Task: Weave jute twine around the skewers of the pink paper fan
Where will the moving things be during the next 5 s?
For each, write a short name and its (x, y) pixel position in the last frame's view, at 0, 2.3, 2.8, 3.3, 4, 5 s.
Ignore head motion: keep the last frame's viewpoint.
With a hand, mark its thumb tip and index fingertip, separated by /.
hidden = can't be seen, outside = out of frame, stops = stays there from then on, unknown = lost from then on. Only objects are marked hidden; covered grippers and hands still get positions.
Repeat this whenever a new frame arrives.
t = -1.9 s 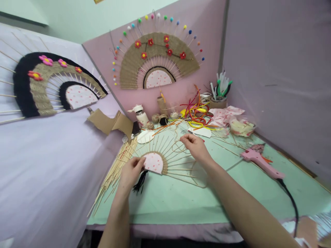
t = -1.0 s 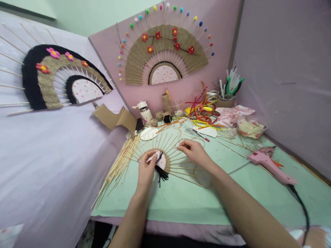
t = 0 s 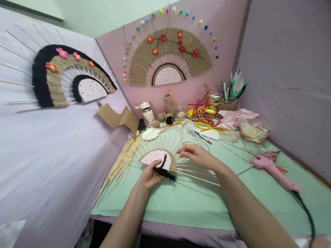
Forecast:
pink paper fan with skewers and black tassel: (156, 159) (48, 127) (93, 124) (154, 130) (156, 138) (154, 142)
jute twine strand: (187, 146) (195, 155) (184, 169) (178, 170) (178, 170) (181, 171)
left hand: (161, 161)/(164, 157) (80, 134)/(73, 144) (112, 130)/(107, 123) (166, 134)/(163, 132) (168, 139)/(164, 136) (170, 141)/(175, 139)
right hand: (181, 153)/(180, 157) (257, 126)/(256, 131) (228, 121)/(228, 129) (190, 137)/(192, 140) (186, 141)/(190, 141) (184, 141)/(186, 141)

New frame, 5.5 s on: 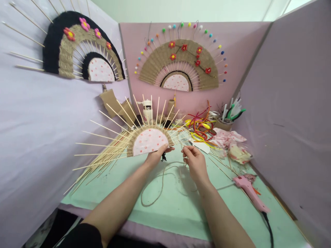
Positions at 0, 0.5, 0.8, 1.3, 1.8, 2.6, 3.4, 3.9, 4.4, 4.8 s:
right hand: (184, 147)/(184, 149) (186, 147)/(186, 146) (187, 148)/(184, 145) (186, 148)/(183, 146) (187, 148)/(187, 148) (185, 149)/(182, 150) (181, 154)/(176, 151) (181, 152)/(177, 151) (182, 150)/(181, 148) (182, 150)/(181, 145)

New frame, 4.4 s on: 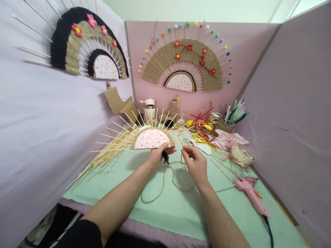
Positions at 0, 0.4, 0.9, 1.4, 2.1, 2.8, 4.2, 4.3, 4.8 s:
left hand: (169, 142)/(172, 145) (170, 143)/(173, 146) (171, 144)/(174, 147) (172, 145)/(174, 147) (172, 145)/(176, 147) (179, 152)/(179, 151) (172, 145)/(172, 145) stops

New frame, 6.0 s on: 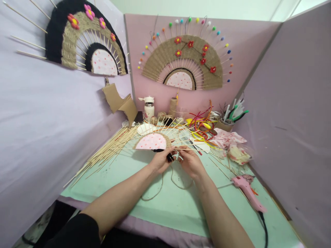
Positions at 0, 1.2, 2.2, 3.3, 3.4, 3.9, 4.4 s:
right hand: (179, 150)/(179, 148) (188, 150)/(183, 149) (181, 151)/(180, 150) stops

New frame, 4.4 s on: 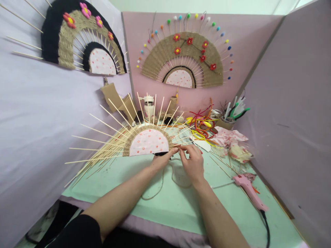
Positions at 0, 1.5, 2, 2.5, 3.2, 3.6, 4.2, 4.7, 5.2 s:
pink hot glue gun: (249, 190) (249, 190) (249, 190) (249, 190) (252, 186) (251, 182) (197, 166) (194, 164) (194, 164)
left hand: (178, 148)/(178, 143) (177, 146)/(177, 141) (174, 144)/(176, 142) (174, 144)/(171, 138) stops
right hand: (181, 149)/(179, 149) (182, 149)/(180, 145) (182, 149)/(179, 150) (180, 149)/(180, 148) (245, 184)/(253, 184) (247, 180)/(249, 178) (199, 175)/(191, 171) (196, 173)/(189, 168) (196, 174)/(188, 172)

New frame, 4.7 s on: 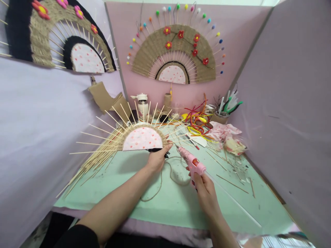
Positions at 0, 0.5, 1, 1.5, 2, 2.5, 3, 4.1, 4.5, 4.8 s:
pink hot glue gun: (192, 162) (191, 162) (191, 162) (191, 162) (192, 164) (238, 179) (243, 184) stops
right hand: (194, 171)/(187, 166) (194, 171)/(186, 169) (194, 171)/(187, 166) (193, 172)/(187, 167) (194, 172)/(188, 172) (237, 180)/(241, 179) (168, 154)/(166, 153) (180, 152)/(177, 153) stops

